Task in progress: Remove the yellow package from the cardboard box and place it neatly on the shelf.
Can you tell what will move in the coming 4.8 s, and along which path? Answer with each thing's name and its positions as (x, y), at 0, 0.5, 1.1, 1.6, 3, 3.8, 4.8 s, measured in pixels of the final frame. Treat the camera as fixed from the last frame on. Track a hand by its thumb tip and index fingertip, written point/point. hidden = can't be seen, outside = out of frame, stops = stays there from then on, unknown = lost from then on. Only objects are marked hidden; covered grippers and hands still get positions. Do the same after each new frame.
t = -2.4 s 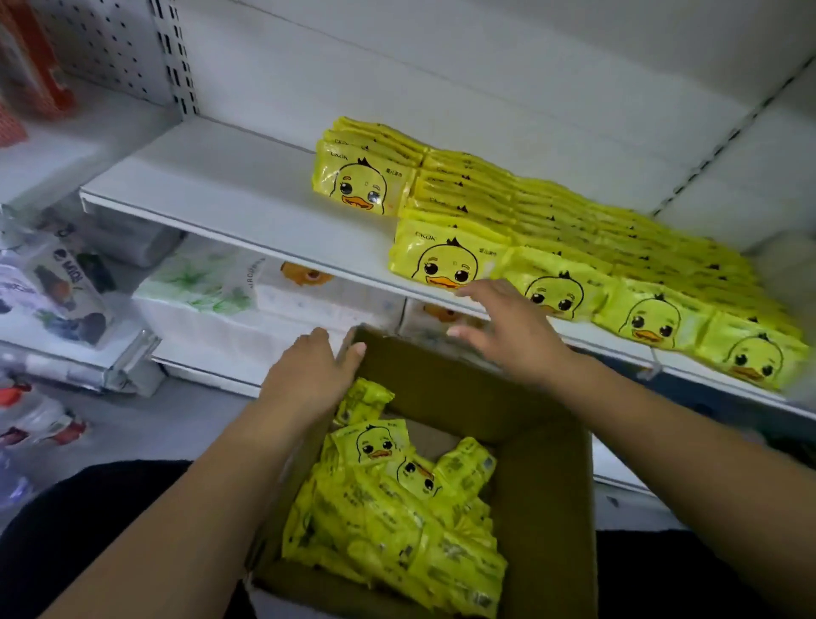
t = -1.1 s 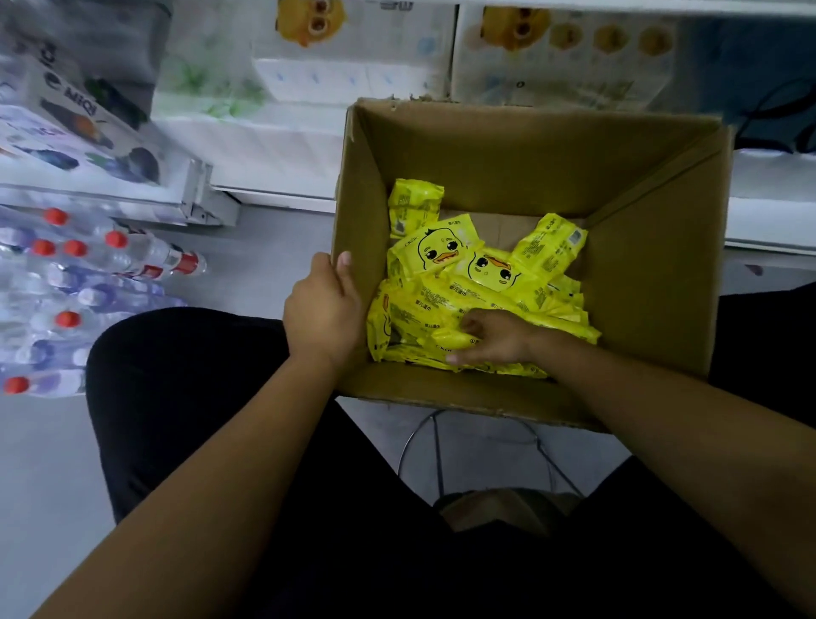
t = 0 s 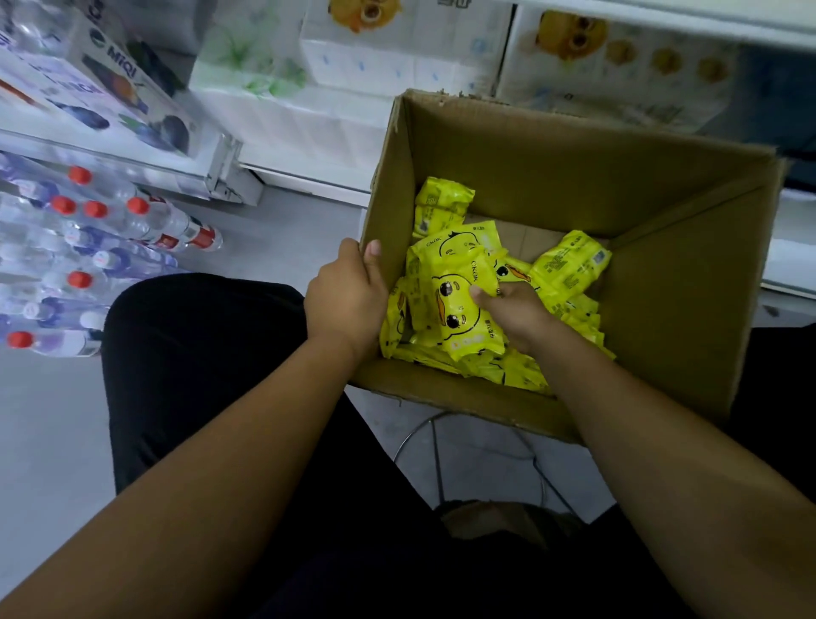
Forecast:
yellow duck wipes pack: (462, 306) (589, 318) (614, 426) (566, 373) (528, 305) outside outside
yellow duck wipes pack: (427, 296) (503, 303) (521, 469) (514, 451) (402, 235) (366, 60) outside
open cardboard box: (561, 268) (532, 272) stops
left hand: (372, 241)/(361, 268) (509, 246)/(505, 258) (558, 315)/(578, 371) (523, 331)/(544, 353) (368, 246)/(427, 248) outside/(304, 33) outside
right hand: (460, 285)/(474, 298) (618, 305)/(572, 288) (632, 405)/(580, 378) (677, 319)/(643, 326) (693, 271)/(629, 302) outside outside

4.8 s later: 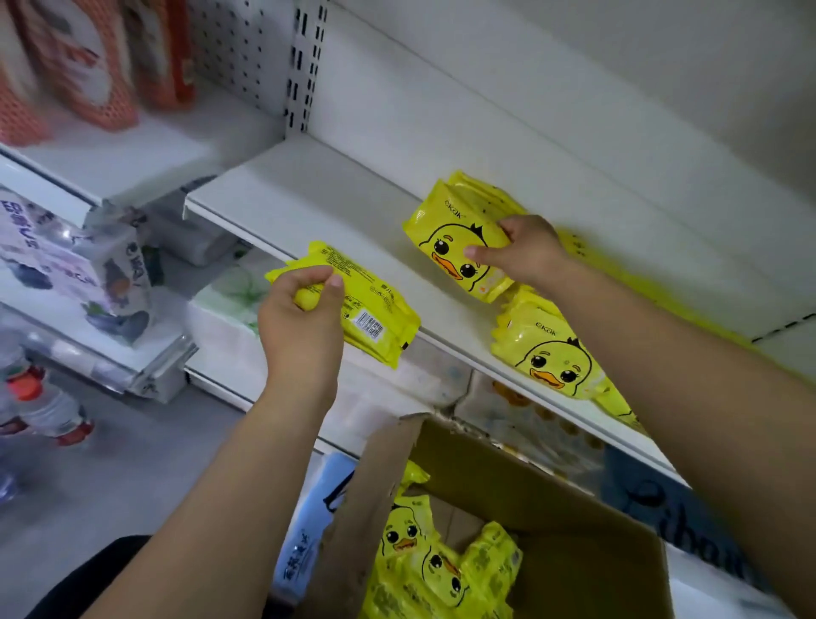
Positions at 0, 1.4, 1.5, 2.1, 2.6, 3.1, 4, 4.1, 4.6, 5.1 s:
yellow duck wipes pack: (459, 243) (472, 256) stops
yellow duck wipes pack: (351, 301) (496, 408) (498, 419) (486, 399) (488, 428) (498, 400) (506, 365) (506, 363) (498, 443) (481, 399)
left hand: (336, 270)/(335, 269) (485, 365)/(462, 345) (511, 399)/(501, 387) (451, 349)/(477, 364) (448, 366)/(454, 360) (445, 343)/(454, 352) (438, 344)/(451, 340) (437, 337)/(451, 333) (488, 369)/(489, 368) (456, 394)/(464, 384)
right hand: (462, 253)/(476, 248) (555, 370)/(516, 403) (547, 375)/(510, 405) (565, 388)/(526, 400) (583, 417)/(561, 409) (588, 397)/(575, 392) (554, 439)/(546, 413) (552, 439)/(545, 415) (506, 421)/(507, 401) (536, 390)/(576, 346)

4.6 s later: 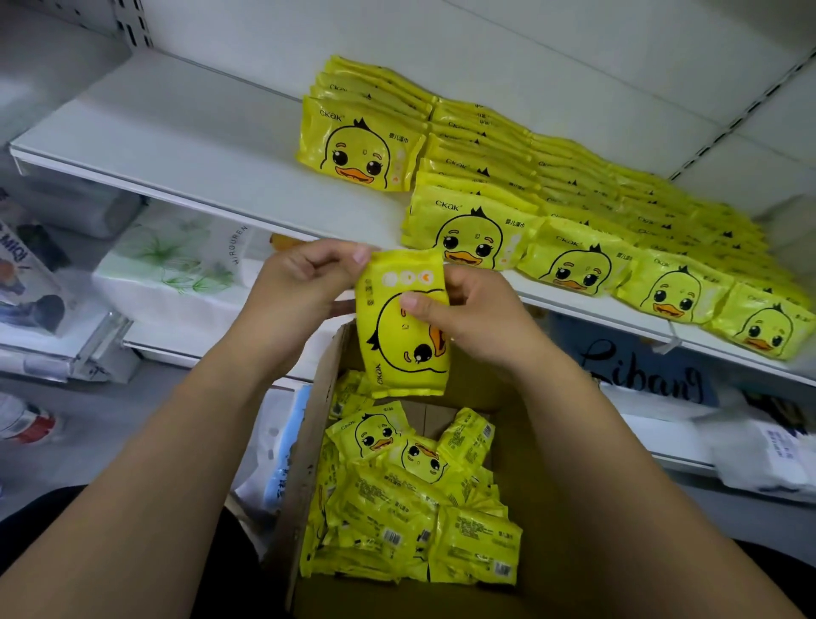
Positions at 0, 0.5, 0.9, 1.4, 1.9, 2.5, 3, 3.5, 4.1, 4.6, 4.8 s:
yellow duck wipes pack: (405, 323) (385, 287) (363, 282) (313, 166) (353, 168) stops
yellow duck wipes pack: hidden hidden hidden hidden hidden hidden (395, 513) (375, 510) (362, 503) (474, 461) (493, 466)
yellow duck wipes pack: hidden hidden hidden hidden hidden hidden hidden hidden hidden (505, 458) (497, 548)
open cardboard box: (446, 479) (446, 479) (446, 479) (446, 479) (446, 479) (446, 479) (485, 489) (482, 474) (473, 476) (465, 498) (465, 498)
left hand: (366, 249)/(376, 251) (356, 287)/(357, 274) (338, 262)/(334, 248) (251, 208)/(244, 213) (303, 245)/(276, 221) (319, 271)/(305, 246) (344, 386)/(323, 408) (349, 380)/(331, 398) (353, 380)/(332, 398) (450, 400)/(395, 356) (485, 419)/(476, 414)
right hand: (404, 298)/(404, 281) (428, 262)/(464, 210) (364, 282)/(362, 259) (316, 148)/(322, 137) (358, 142)/(360, 124) (375, 205)/(383, 176) (414, 450)/(425, 438) (378, 517)/(393, 491) (368, 523)/(383, 498) (481, 484)/(488, 481) (513, 483)/(510, 470)

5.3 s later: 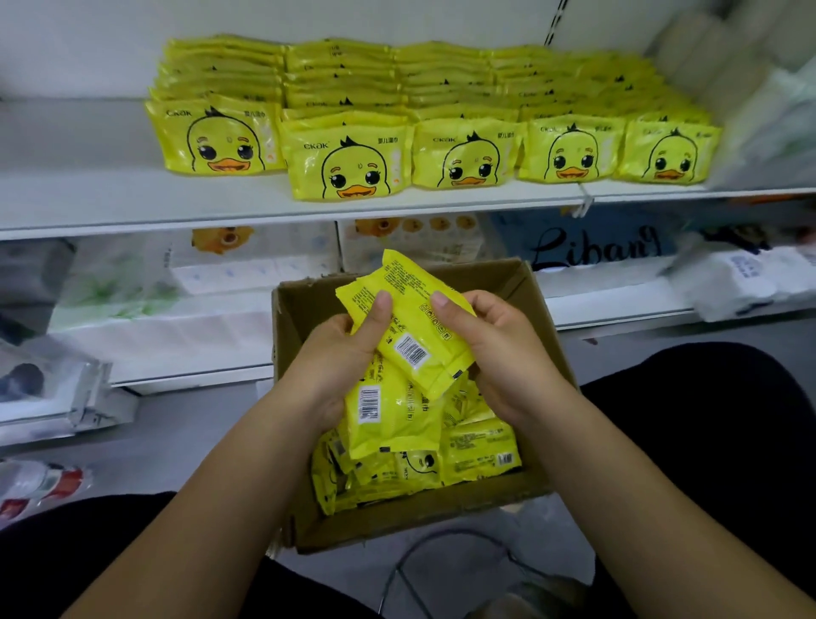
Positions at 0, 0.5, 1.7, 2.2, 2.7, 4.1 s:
yellow duck wipes pack: (411, 319) (363, 258) (269, 241) (287, 223) (304, 218) (297, 188)
yellow duck wipes pack: (389, 408) (329, 314) (302, 331) (263, 319) (240, 309) (286, 307)
left hand: (398, 295)/(397, 324) (302, 262)/(312, 257) (242, 220)/(277, 219) (214, 202)/(250, 224) (243, 216)/(244, 261) (239, 203)/(271, 234)
right hand: (433, 300)/(434, 309) (373, 252)/(393, 262) (301, 155)/(306, 166) (341, 151)/(343, 152) (366, 134)/(362, 139) (395, 184)/(398, 169)

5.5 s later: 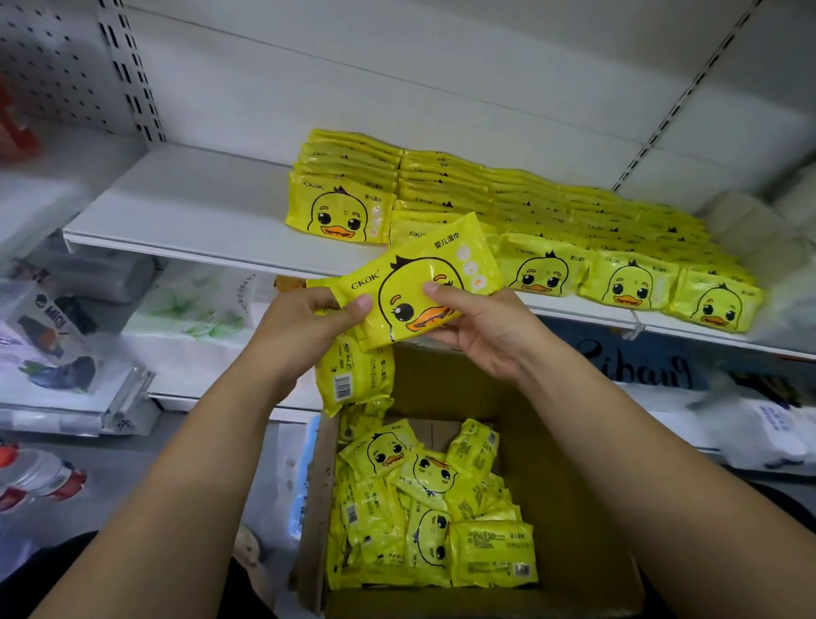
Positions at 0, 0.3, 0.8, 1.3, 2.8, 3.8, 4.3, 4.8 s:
yellow duck wipes pack: (416, 283) (382, 289) (345, 288) (330, 218) (338, 220) stops
yellow duck wipes pack: (353, 364) (310, 345) (273, 331) (235, 293) (455, 365) (520, 445) (503, 446) (505, 428)
left hand: (373, 297)/(372, 306) (335, 278)/(318, 299) (291, 251)/(282, 264) (219, 272)/(208, 255) (426, 334)/(439, 343) (436, 401)/(468, 410) (416, 411)/(438, 420) (427, 447)/(431, 448)
right hand: (424, 296)/(426, 284) (416, 276)/(434, 259) (342, 286)/(365, 280) (327, 217)/(346, 207) (473, 313)/(446, 330) (581, 393)/(560, 420) (556, 409)/(532, 419) (556, 427)/(551, 425)

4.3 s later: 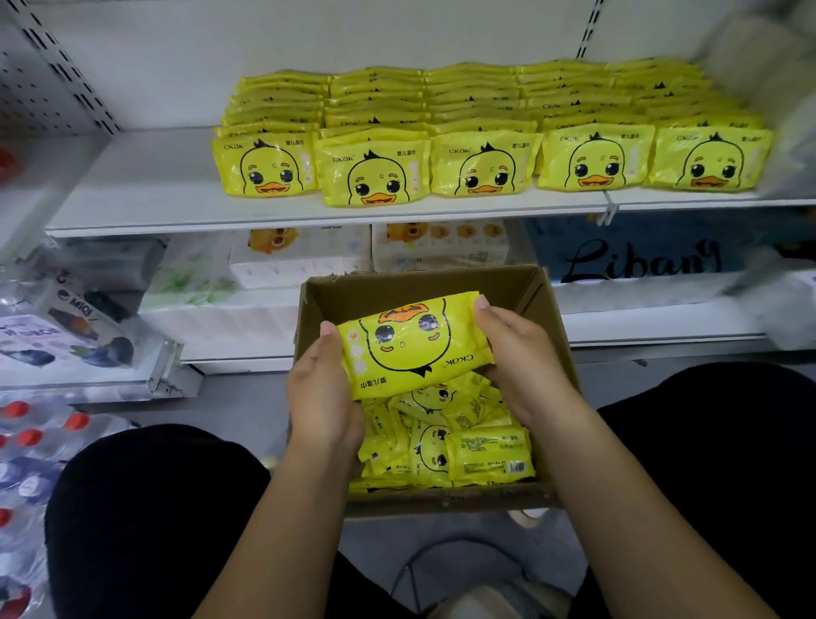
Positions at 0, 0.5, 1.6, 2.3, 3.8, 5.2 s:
yellow duck wipes pack: (412, 342) (421, 326) (400, 305) (341, 274) (267, 191) (267, 191)
open cardboard box: (433, 389) (433, 389) (433, 389) (433, 389) (433, 389) (455, 389)
left hand: (334, 325)/(360, 331) (359, 358)/(372, 359) (351, 240)/(357, 251) (320, 271)/(314, 265) (258, 264)/(234, 252) (314, 312)/(311, 339)
right hand: (472, 301)/(456, 316) (479, 320)/(474, 318) (401, 292)/(407, 278) (339, 284)/(348, 247) (277, 218)/(288, 195) (396, 367)/(419, 374)

